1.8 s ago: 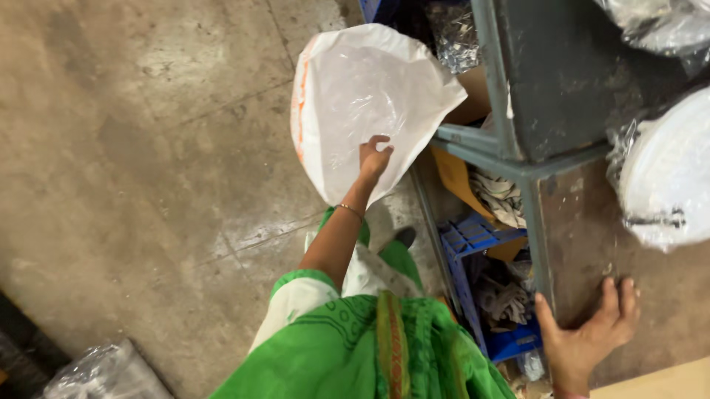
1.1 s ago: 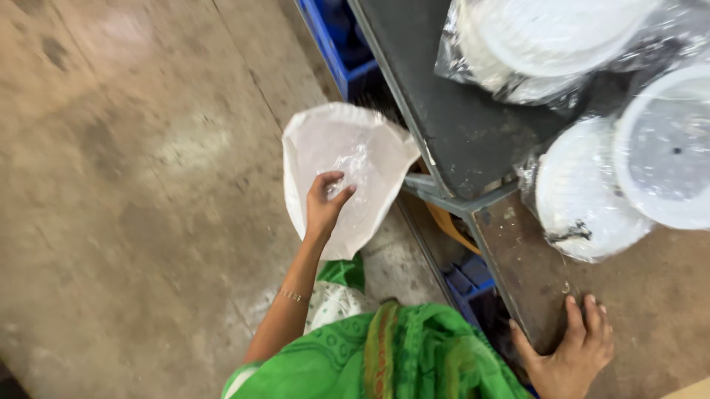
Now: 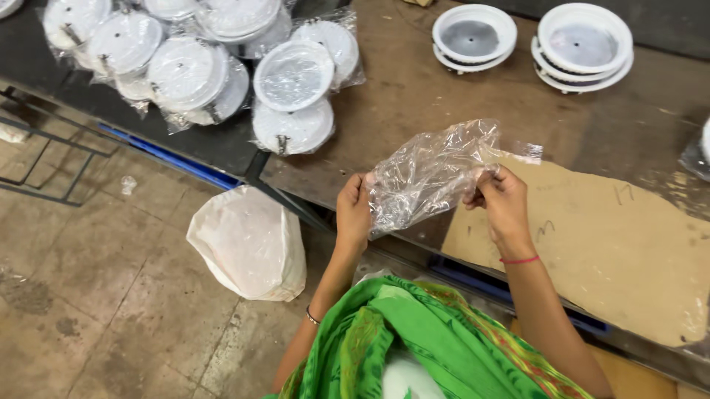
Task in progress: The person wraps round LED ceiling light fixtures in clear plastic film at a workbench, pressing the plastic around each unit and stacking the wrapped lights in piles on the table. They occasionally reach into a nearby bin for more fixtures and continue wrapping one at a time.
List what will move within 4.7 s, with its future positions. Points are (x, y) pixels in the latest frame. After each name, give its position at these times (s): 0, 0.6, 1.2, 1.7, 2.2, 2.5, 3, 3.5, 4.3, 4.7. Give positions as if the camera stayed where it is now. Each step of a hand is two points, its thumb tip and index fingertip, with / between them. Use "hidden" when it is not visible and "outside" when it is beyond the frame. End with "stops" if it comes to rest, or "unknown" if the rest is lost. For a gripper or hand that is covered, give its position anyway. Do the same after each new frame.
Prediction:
clear plastic bag: (433, 175) (454, 156) (434, 134) (467, 154) (446, 157) (440, 123) (423, 138) (428, 132) (415, 119) (432, 119)
round white LED light fixture: (474, 34) (474, 34) (474, 34) (474, 34) (474, 34) (474, 34) (474, 34) (471, 28) (511, 55) (498, 196)
left hand: (369, 184)/(378, 184) (397, 132)/(398, 125) (462, 157)/(467, 137) (486, 195)/(494, 172) (401, 121)/(399, 121) (373, 115)/(381, 106) (435, 122)/(418, 91) (430, 123)/(414, 97) (468, 165)/(447, 123) (456, 150)/(461, 133)
right hand: (479, 174)/(475, 177) (498, 171)/(501, 166) (442, 165)/(444, 146) (444, 142)/(470, 105) (427, 174)/(460, 120) (442, 173)/(484, 130) (444, 181)/(475, 140) (485, 71)/(486, 51) (535, 79)/(543, 62) (551, 178)/(534, 174)

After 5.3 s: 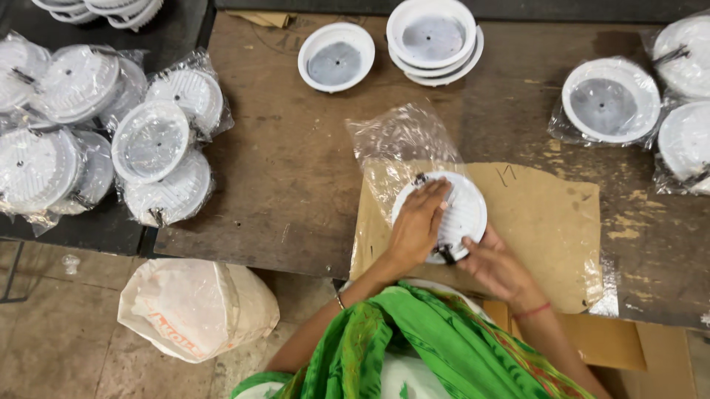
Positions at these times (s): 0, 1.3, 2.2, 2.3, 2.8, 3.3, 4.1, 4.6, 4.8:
clear plastic bag: (408, 155) (454, 166) (456, 217) (460, 219) (475, 234) (460, 225) (472, 236) (479, 237) (481, 237)
round white LED light fixture: (442, 216) (453, 166) (452, 236) (455, 239) (467, 244) (459, 241) (471, 250) stops
left hand: (440, 207)/(448, 184) (463, 215)/(487, 200) (448, 199)/(449, 183) (451, 197)/(450, 191) (473, 182)/(471, 176) (445, 214)/(434, 178) (458, 221)/(471, 208) (494, 270)/(468, 187) (485, 274)/(482, 187)
right hand: (470, 240)/(465, 213) (491, 187)/(484, 179) (481, 197)/(464, 194) (477, 199)/(460, 194) (478, 216)/(461, 204) (477, 222)/(470, 205) (481, 208)/(469, 196) (475, 210)/(469, 207) (474, 212)/(469, 205)

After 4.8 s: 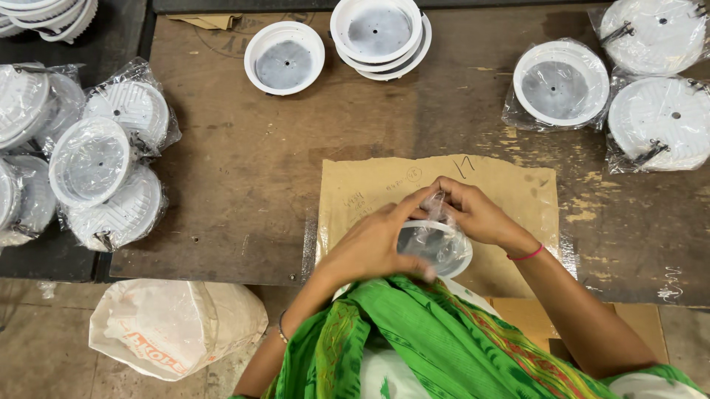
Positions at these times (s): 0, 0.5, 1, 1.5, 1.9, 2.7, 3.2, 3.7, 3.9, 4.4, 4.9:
clear plastic bag: (435, 235) (423, 234) (434, 236) (432, 240) (424, 237) (417, 240) (411, 243) (462, 174) (468, 137) (537, 84) (551, 90)
round white LED light fixture: (430, 247) (421, 249) (430, 248) (430, 248) (422, 245) (415, 247) (413, 246) (467, 177) (472, 143) (539, 85) (552, 92)
left hand: (435, 274)/(428, 186) (415, 202)/(419, 192) (413, 227)/(421, 208) (425, 205)/(417, 193) (405, 216)/(416, 208) (414, 207)/(407, 205) (400, 207)/(395, 197) (365, 159)/(386, 162) (420, 139)/(424, 122) (519, 51)/(522, 46) (537, 56)/(531, 42)
right hand: (431, 209)/(425, 202) (428, 210)/(428, 207) (432, 208)/(427, 206) (433, 208)/(429, 205) (429, 205)/(426, 205) (427, 203)/(423, 206) (412, 228)/(415, 213) (459, 211)/(463, 197) (469, 217)/(485, 201) (495, 232)/(501, 219) (506, 230)/(508, 221)

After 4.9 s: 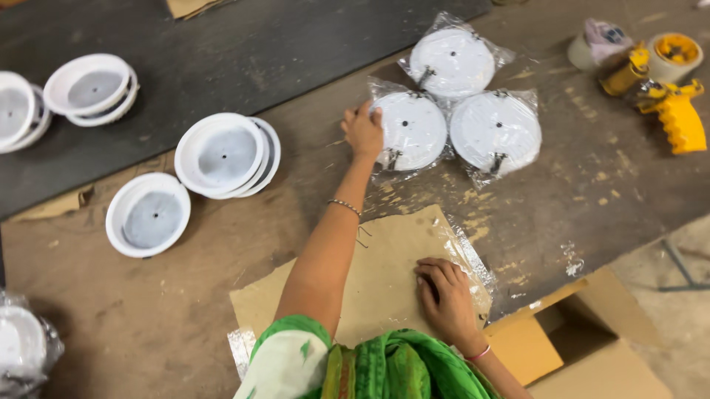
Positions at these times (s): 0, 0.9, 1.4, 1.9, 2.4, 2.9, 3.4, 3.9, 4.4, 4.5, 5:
clear plastic bag: hidden hidden hidden hidden hidden outside outside (250, 325) (256, 321) (235, 315) (280, 329)
left hand: (381, 108)/(371, 98) outside outside outside outside outside outside (179, 330)/(178, 333) (206, 294)/(205, 282) (174, 294)/(181, 282) (229, 287)/(239, 274)
right hand: (421, 282)/(418, 272) (311, 290)/(308, 290) outside outside outside outside (241, 326)/(253, 319) (301, 294)/(309, 289) (263, 339)/(250, 315) (260, 337)/(246, 299) (245, 362)/(214, 326)

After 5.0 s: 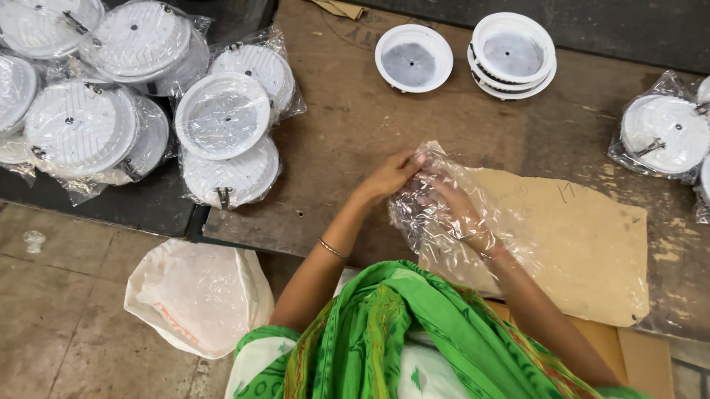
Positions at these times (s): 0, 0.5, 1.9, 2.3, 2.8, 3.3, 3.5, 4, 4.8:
clear plastic bag: (449, 216) (418, 164) (381, 157) (383, 161) (379, 164) (374, 180) (376, 164) (427, 158) (436, 170)
round white LED light fixture: (414, 59) (414, 59) (414, 58) (519, 108) (493, 199) (468, 202) (454, 204) (450, 182) (437, 164)
left hand: (422, 159)/(421, 157) (363, 161)/(353, 166) (427, 162)/(387, 150) (449, 189)/(406, 154) (435, 168)/(427, 156) (445, 180)/(431, 160) (456, 183)/(448, 159) (495, 201)/(489, 175) (413, 230)/(427, 160)
right hand: (420, 218)/(419, 175) (404, 204)/(416, 135) (430, 92)/(422, 84) (534, 131)/(535, 111) (505, 237)/(502, 219) (485, 223)/(473, 216) (471, 235)/(465, 226) (482, 211)/(462, 202) (450, 212)/(441, 210)

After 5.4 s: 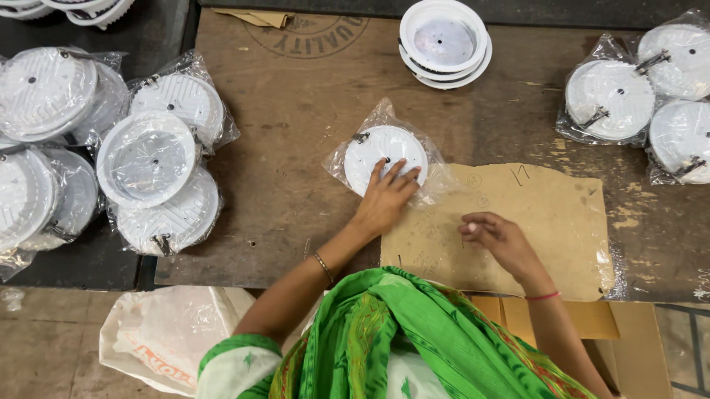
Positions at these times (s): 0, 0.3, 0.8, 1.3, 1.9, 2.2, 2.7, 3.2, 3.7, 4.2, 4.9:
clear plastic bag: (387, 155) (418, 145) (429, 216) (427, 228) (430, 233) (437, 237) (432, 242) (421, 239) (441, 244) (448, 243) (429, 245)
round white LED light fixture: (386, 161) (409, 170) (427, 246) (428, 249) (428, 248) (429, 249) (427, 251) (422, 256) (436, 255) (442, 254) (427, 255)
left hand: (403, 198)/(419, 184) (376, 143)/(373, 139) (396, 186)/(402, 174) (389, 183)/(399, 177) (415, 215)/(417, 202) (431, 207)/(430, 196) (425, 214)/(423, 190) (410, 227)/(414, 212) (427, 224)/(432, 209) (473, 250)/(428, 209) (417, 218)/(427, 210)
right hand: (472, 227)/(463, 218) (492, 193)/(484, 182) (472, 197)/(453, 196) (446, 217)/(428, 203) (446, 214)/(428, 207) (445, 221)/(426, 209) (438, 227)/(427, 217) (432, 223)/(426, 217) (438, 225)/(437, 212) (438, 230)/(433, 209) (436, 217)/(433, 210)

